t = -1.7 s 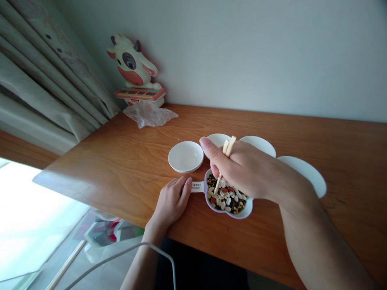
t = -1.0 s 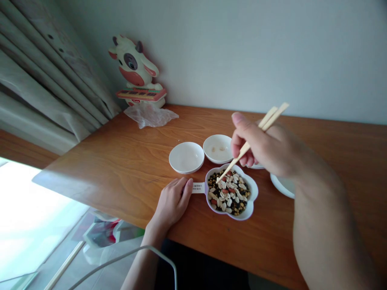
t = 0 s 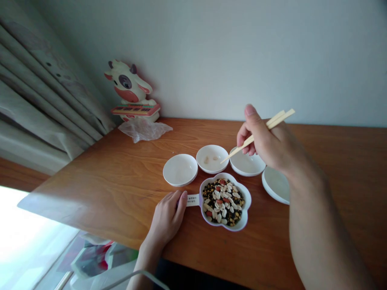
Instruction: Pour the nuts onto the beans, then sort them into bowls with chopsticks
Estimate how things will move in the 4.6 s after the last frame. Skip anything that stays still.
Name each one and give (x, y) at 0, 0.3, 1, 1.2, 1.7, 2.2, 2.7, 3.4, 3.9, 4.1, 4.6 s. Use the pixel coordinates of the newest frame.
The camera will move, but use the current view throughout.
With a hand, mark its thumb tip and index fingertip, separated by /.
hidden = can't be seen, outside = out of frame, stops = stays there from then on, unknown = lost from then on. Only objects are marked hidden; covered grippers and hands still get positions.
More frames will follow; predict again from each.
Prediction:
pair of wooden chopsticks: (255, 137) (249, 151) (241, 162) (240, 163) (240, 159) (257, 138) (256, 138) (239, 161) (229, 162) (229, 163) (245, 146)
right hand: (248, 107)/(243, 146) (238, 129)/(244, 164) (227, 140)/(243, 175) (227, 144)/(235, 170) (227, 134)/(237, 165) (253, 106)/(245, 149) (250, 105)/(244, 150) (225, 136)/(242, 169) (214, 148)/(231, 175) (217, 143)/(231, 171) (233, 120)/(236, 156)

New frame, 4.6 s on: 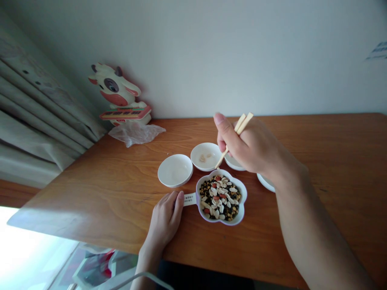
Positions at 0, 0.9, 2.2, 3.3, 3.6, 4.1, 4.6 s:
pair of wooden chopsticks: (233, 141) (235, 140) (223, 157) (239, 135) (240, 135) (231, 153) (227, 159)
right hand: (217, 116)/(226, 152) (219, 114)/(229, 151) (206, 141)/(228, 165) (224, 106)/(224, 145) (221, 108)/(224, 145) (215, 133)/(235, 164) (211, 140)/(229, 168)

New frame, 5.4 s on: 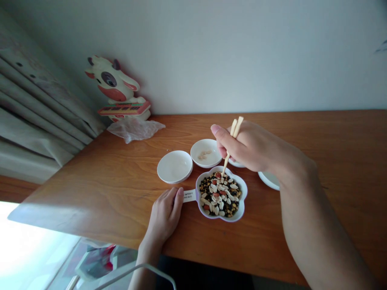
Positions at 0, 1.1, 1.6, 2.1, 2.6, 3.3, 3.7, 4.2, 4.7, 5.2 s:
pair of wooden chopsticks: (232, 146) (230, 149) (220, 154) (217, 154) (232, 139) (243, 128) (232, 143) (222, 154) (217, 155) (219, 151)
right hand: (214, 127)/(231, 155) (211, 127)/(230, 158) (202, 135)/(223, 161) (203, 135)/(221, 162) (216, 114)/(225, 148) (226, 101)/(232, 140) (214, 124)/(228, 154) (205, 138)/(227, 161) (199, 139)/(218, 161) (200, 135)/(221, 160)

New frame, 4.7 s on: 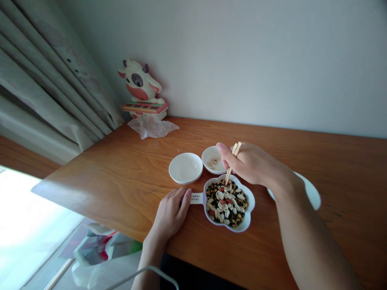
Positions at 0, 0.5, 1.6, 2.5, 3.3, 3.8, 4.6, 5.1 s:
pair of wooden chopsticks: (232, 164) (235, 160) (236, 162) (233, 163) (262, 144) (260, 143) (241, 160) (237, 162)
red-skinned peanut: (226, 182) (226, 182) (226, 182) (225, 182) (224, 164) (212, 161) stops
right hand: (218, 146)/(231, 169) (220, 143)/(235, 169) (221, 145)/(236, 170) (218, 149)/(236, 170) (248, 120)/(246, 152) (248, 121)/(246, 152) (226, 145)/(242, 168) (224, 143)/(238, 168)

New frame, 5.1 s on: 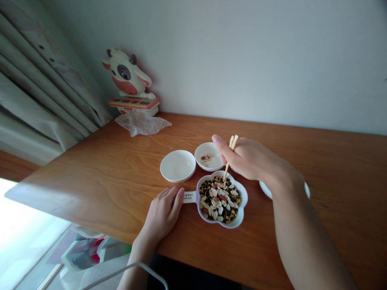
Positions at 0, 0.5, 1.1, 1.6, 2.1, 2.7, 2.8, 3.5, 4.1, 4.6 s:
pair of wooden chopsticks: (229, 159) (229, 160) (232, 154) (229, 158) (229, 154) (233, 152) (243, 144) (240, 146) (229, 165) (225, 165)
right hand: (216, 138)/(231, 164) (215, 139)/(229, 163) (221, 132)/(232, 162) (217, 135)/(229, 164) (221, 127)/(230, 163) (223, 127)/(232, 159) (234, 118)/(236, 152) (228, 123)/(239, 157) (212, 147)/(232, 174) (210, 144)/(228, 173)

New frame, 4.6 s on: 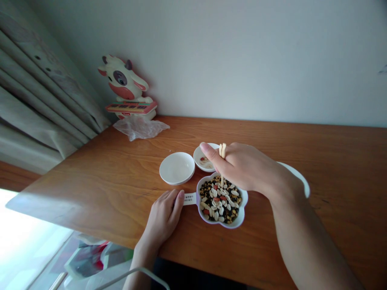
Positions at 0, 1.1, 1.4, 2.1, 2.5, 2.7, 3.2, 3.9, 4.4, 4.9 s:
pair of wooden chopsticks: (223, 165) (250, 135) (245, 142) (222, 163) (219, 164) (218, 163) (222, 161) (220, 163) (238, 144) (248, 138)
right hand: (206, 145)/(226, 173) (241, 104)/(233, 146) (231, 116)/(236, 151) (204, 147)/(231, 171) (203, 147)/(225, 171) (202, 144)/(222, 169) (207, 145)/(225, 168) (206, 141)/(221, 168) (223, 120)/(229, 155) (234, 112)/(236, 150)

